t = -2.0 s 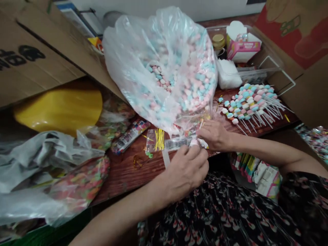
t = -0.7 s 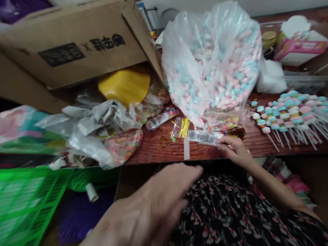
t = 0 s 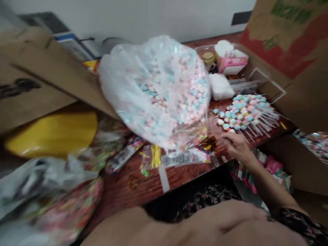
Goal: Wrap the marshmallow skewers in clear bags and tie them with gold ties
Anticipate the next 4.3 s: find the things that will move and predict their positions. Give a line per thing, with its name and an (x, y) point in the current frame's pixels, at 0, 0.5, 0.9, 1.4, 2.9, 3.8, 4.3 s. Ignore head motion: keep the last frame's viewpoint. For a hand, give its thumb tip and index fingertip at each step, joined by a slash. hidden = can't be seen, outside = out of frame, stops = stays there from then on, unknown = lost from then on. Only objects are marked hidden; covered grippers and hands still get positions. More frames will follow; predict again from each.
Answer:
pastel marshmallow skewer with pink ends: (225, 126) (225, 126) (225, 126) (228, 126) hidden (212, 153) (208, 154)
clear printed candy bag: (184, 159) (184, 159) (184, 159) (184, 159) (186, 154) (191, 155) (196, 154)
right hand: (223, 141)/(219, 142) (234, 140)/(230, 140) (239, 139)/(238, 138) (245, 132)/(243, 134) unknown

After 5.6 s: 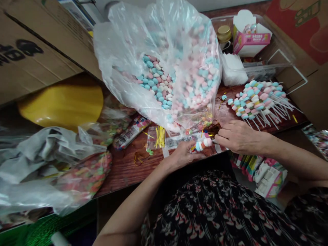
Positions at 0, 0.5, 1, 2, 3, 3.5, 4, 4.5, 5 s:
pastel marshmallow skewer with pink ends: (200, 146) (200, 152) (201, 154) (198, 156) (193, 151) (187, 155) (183, 162) (184, 171) (183, 160)
clear printed candy bag: (194, 148) (197, 153) (196, 159) (196, 160) (192, 152) (187, 155) (183, 162) (183, 172) (183, 161)
left hand: (204, 156)/(199, 152) (209, 162)/(203, 155) (202, 174)/(201, 163) (205, 178)/(205, 161) (195, 148)/(195, 154) (187, 141)/(190, 138) (188, 146)/(190, 150) (199, 158)/(197, 164) (195, 149)/(193, 156)
right hand: (221, 140)/(220, 142) (218, 145)/(216, 146) (217, 147)/(218, 146) (209, 148)/(211, 146) (200, 145)/(197, 148) (191, 142)/(190, 145) (186, 139)/(185, 143) (201, 149)/(201, 153) (201, 148)/(195, 146)

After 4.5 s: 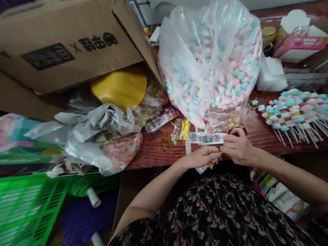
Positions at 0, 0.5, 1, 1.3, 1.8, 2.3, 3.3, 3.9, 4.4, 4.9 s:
pastel marshmallow skewer with pink ends: (206, 165) (206, 155) (209, 141) (208, 147) (217, 141) (214, 144) (213, 164) (209, 165) (228, 140) (207, 160)
clear printed candy bag: (204, 166) (205, 156) (209, 141) (208, 147) (217, 141) (214, 144) (212, 164) (208, 165) (228, 140) (208, 160)
gold twist tie: hidden hidden hidden (247, 100) (224, 134) (219, 137) (227, 160) (224, 169) (230, 131) hidden
left hand: (223, 156)/(219, 162) (218, 147)/(215, 153) (217, 141)/(216, 145) (213, 140)/(214, 140) (220, 135)/(220, 135) (218, 139)/(218, 144) (227, 165)/(225, 167) (226, 175)/(223, 174) (233, 166)/(230, 161) (202, 157)/(197, 132)
right hand: (225, 149)/(223, 152) (224, 147)/(218, 144) (255, 107)/(253, 109) (250, 107)/(246, 107) (230, 136)/(222, 133) (222, 139)/(214, 137) (231, 166)/(230, 165) (226, 172)/(227, 170) (233, 135)/(232, 139) (197, 156)/(201, 154)

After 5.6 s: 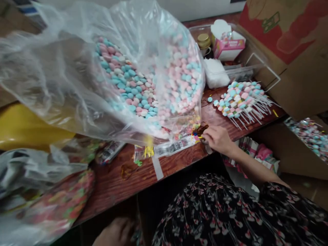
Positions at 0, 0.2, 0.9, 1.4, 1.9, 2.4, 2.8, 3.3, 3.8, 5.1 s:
pastel marshmallow skewer with blue ends: hidden hidden (240, 105) (239, 108) (208, 135) (207, 135) (207, 134) (205, 137) (202, 139) (201, 139)
clear printed candy bag: (176, 146) (176, 146) (176, 146) (176, 146) (181, 143) (183, 143) stops
left hand: (142, 206)/(145, 208) (177, 161)/(180, 157) (180, 147)/(183, 144) (180, 148)/(183, 146) (179, 143)/(176, 147) (181, 144)/(182, 145) (180, 144)/(180, 146) (179, 145)/(177, 149) stops
right hand: (205, 135)/(206, 137) (225, 119)/(224, 121) (250, 111)/(250, 111) (252, 114)/(249, 115) (229, 136)/(227, 138) (227, 139)/(225, 140) (227, 138)/(225, 139) (225, 140)/(223, 142) (223, 141)/(220, 143) (225, 137)/(219, 139)

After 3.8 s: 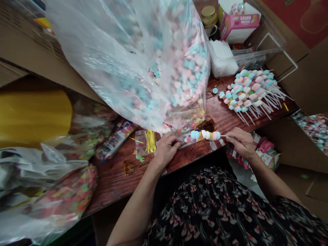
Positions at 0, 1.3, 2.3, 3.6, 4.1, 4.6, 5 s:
pastel marshmallow skewer with blue ends: (206, 135) (204, 137) (198, 140) (200, 144) (200, 148) (198, 150) (193, 146)
clear printed candy bag: (184, 139) (187, 140) (186, 141) (190, 144) (193, 150) (192, 151) (189, 145)
left hand: (180, 142)/(179, 145) (181, 143)/(179, 146) (182, 144)/(181, 147) (188, 148)/(192, 140) (195, 156)/(196, 153) (203, 158)/(202, 154) (192, 149)/(190, 147)
right hand: (227, 137)/(224, 139) (231, 135)/(224, 136) (223, 134)/(220, 138) (230, 144)/(221, 143) (230, 137)/(224, 140) (222, 143)/(221, 144) (220, 140)/(215, 142)

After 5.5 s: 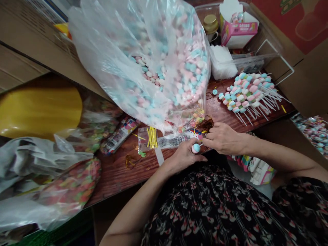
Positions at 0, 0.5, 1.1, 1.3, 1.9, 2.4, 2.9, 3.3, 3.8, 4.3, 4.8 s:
pastel marshmallow skewer with blue ends: (194, 149) (190, 148) (189, 151) (187, 151) (185, 152) (186, 146) (183, 149) (185, 149) (184, 153) (186, 149) (189, 144)
clear printed candy bag: (191, 150) (187, 151) (187, 152) (184, 153) (184, 153) (183, 147) (181, 151) (183, 152) (182, 153) (185, 151) (189, 145)
left hand: (205, 158)/(203, 145) (194, 155)/(191, 153) (199, 159)/(192, 154) (190, 159)/(187, 145) (190, 154)/(189, 151) (178, 151)/(181, 148) (190, 154)/(185, 152) (188, 155)/(186, 152) (192, 154)/(188, 156) (195, 164)/(193, 158) (195, 153)/(196, 138)
right hand: (209, 142)/(205, 143) (210, 141)/(206, 144) (207, 149)/(206, 149) (208, 146)/(205, 147) (199, 147)/(197, 148) (203, 140)/(202, 141) (196, 139)/(197, 139) (202, 136)/(200, 135) (201, 150)/(201, 152) (204, 138)/(204, 140) (197, 139)/(198, 139)

